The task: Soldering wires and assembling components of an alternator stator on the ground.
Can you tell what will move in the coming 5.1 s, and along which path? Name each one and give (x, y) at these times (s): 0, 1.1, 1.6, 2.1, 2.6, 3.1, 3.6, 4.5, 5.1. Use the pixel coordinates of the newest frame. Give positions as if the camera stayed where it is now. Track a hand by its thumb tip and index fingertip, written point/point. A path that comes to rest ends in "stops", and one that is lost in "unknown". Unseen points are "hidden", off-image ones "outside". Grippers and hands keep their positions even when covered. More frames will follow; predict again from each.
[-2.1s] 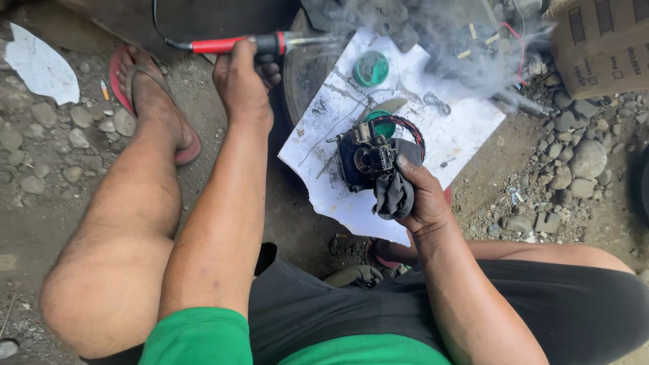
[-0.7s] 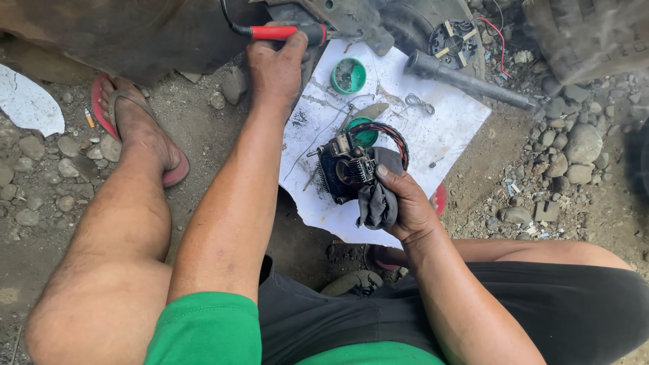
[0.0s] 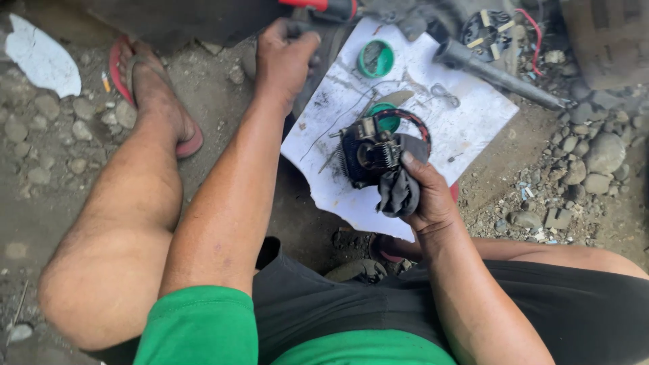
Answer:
alternator stator with rectifier assembly: (379, 148) (425, 133) (392, 144) (363, 151) (356, 151) (356, 150) (359, 150) (357, 148) (362, 143)
dark grey rag: (400, 187) (401, 181) (393, 182) (378, 194) (370, 193) (368, 194) (365, 193) (361, 193) (367, 187)
grey-beige sandpaper piece: (396, 98) hidden (485, 47) (332, 170) (328, 172) (327, 173) (325, 171) (324, 166) (326, 161)
left hand: (316, 34)/(311, 34) (409, 92)/(413, 88) (470, 65)/(455, 57) (328, 180)/(327, 161) (321, 176)/(326, 162) (331, 177)/(328, 162) (330, 179)/(324, 163) (325, 174)/(325, 158) (330, 168)/(324, 158)
right hand: (404, 158)/(391, 158) (399, 154)/(393, 154) (394, 155)/(383, 163) (380, 156)/(362, 151) (377, 155)/(355, 150) (374, 154)/(354, 154) (369, 156)/(354, 163) (366, 154)/(350, 156) (375, 153)/(357, 147)

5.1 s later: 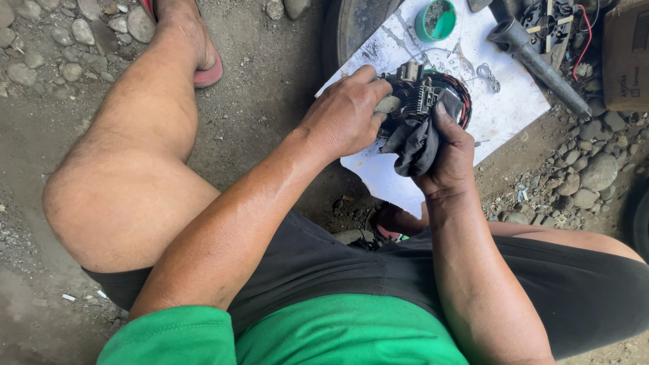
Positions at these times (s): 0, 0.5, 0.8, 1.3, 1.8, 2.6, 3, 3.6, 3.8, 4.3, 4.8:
alternator stator with rectifier assembly: (425, 94) (426, 95) (429, 95) (446, 97) (444, 100) (442, 99) (438, 98) (439, 99) (439, 99) (440, 99) (445, 103)
dark grey rag: (417, 142) (417, 141) (417, 138) (418, 129) (408, 127) (411, 132) (407, 132) (406, 132) (406, 133) (407, 131) (416, 137)
left hand: (383, 116)/(380, 103) (385, 116)/(389, 93) (387, 112)/(392, 89) (381, 108)/(395, 84) (377, 105)/(394, 83) (380, 111)/(398, 88) (380, 108)/(396, 86) (380, 109)/(394, 86) (380, 108)/(395, 86) (380, 108)/(399, 85) (394, 111)/(407, 90)
right hand: (438, 106)/(416, 100) (437, 106)/(419, 94) (437, 104)/(416, 100) (429, 94)/(417, 113) (420, 92)/(411, 106) (424, 95)/(415, 109) (428, 101)/(414, 97) (426, 101)/(417, 98) (428, 101)/(415, 98) (427, 100)/(414, 98) (440, 107)/(428, 108)

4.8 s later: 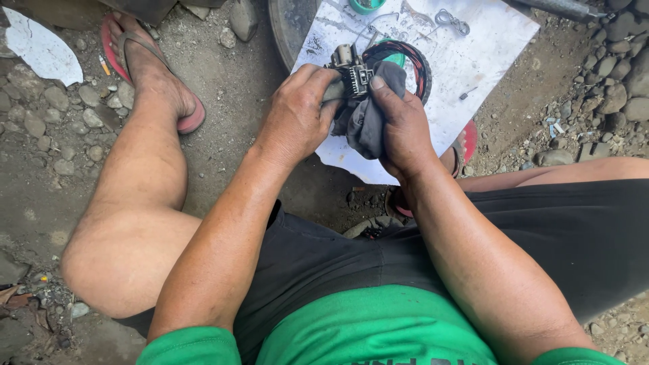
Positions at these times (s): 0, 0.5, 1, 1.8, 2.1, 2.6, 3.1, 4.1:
alternator stator with rectifier assembly: (381, 75) (380, 75) (378, 74) (381, 74) (373, 85) (364, 85) (373, 89) (363, 88)
dark grey rag: (365, 120) (362, 121) (354, 120) (355, 122) (443, 94) (417, 107) (426, 110) (417, 71)
grey-beige sandpaper piece: (334, 91) (328, 92) (324, 90) (324, 74) hidden hidden hidden hidden
left hand: (335, 101)/(338, 77) (337, 103)/(336, 82) (320, 101)/(328, 82) (344, 71)/(326, 80) (336, 71)/(320, 84) (313, 61)/(305, 84) (324, 65)/(317, 86) (324, 66)/(318, 80)
right hand: (376, 82)/(367, 86) (371, 83)/(362, 86) (360, 85)/(357, 97) (358, 94)/(352, 102) (444, 63)/(441, 78) (412, 73)/(401, 72) (424, 77)/(414, 76) (394, 75)/(413, 97)

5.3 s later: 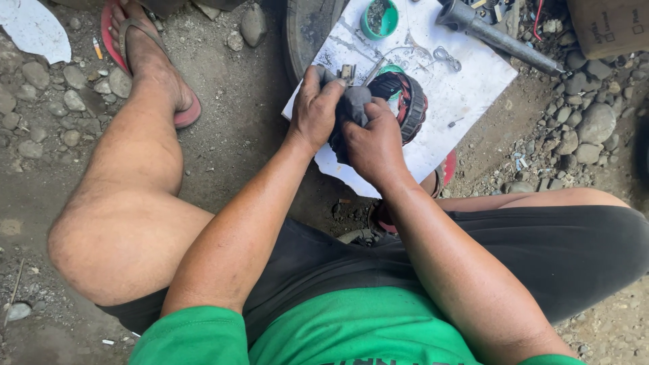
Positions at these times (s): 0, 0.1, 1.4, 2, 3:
left hand: (337, 82)/(330, 88) (338, 81)/(331, 86) (328, 89)/(331, 84) (332, 91)/(333, 82) (339, 89)/(340, 77)

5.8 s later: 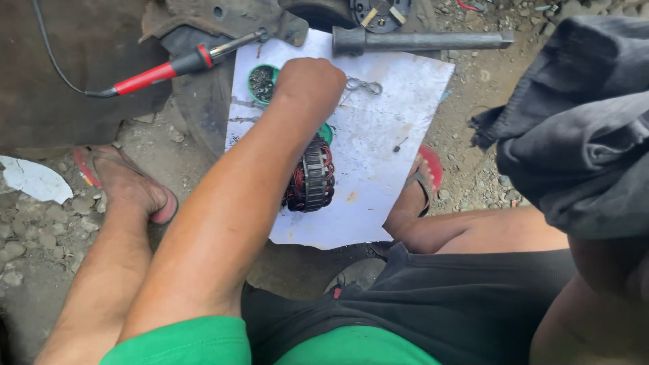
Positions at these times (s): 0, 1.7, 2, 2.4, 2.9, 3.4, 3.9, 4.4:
dark grey rag: hidden hidden hidden hidden outside (455, 91) (477, 106) (505, 288)
left hand: (317, 96)/(328, 95) (413, 141)/(412, 142) (410, 147)/(404, 144) (420, 165)/(410, 153) (394, 166)/(396, 164) (403, 233)/(400, 218) (413, 228)/(412, 211) (400, 352)/(394, 326)

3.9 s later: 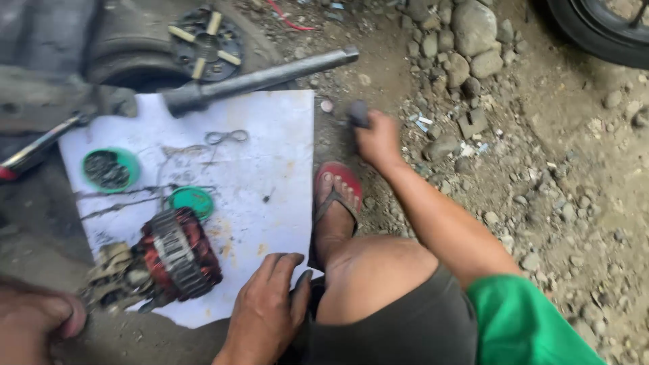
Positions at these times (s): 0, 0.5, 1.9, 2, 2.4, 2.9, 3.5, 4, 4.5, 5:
alternator stator with rectifier assembly: (160, 262) (160, 262) (155, 280) (156, 279) (155, 275) (171, 259) (169, 263) stops
dark grey rag: (359, 115) outside (146, 269) (152, 263) stops
small light-blue strip: hidden hidden hidden hidden (141, 253) (125, 258) (121, 266) (136, 259) (137, 257) (140, 254)
left hand: (308, 278)/(302, 260) outside outside outside outside (24, 364)/outside outside/(29, 364) outside (60, 361)/outside (61, 358)/(62, 364)
right hand: (359, 131)/(362, 132) outside/(290, 344) (143, 284)/(169, 295) (147, 281)/(177, 288) (154, 277)/(185, 286) (153, 276)/(180, 282) (148, 281)/(174, 283) (145, 282)/(169, 282) (145, 285)/(166, 282) (150, 282)/(173, 281)

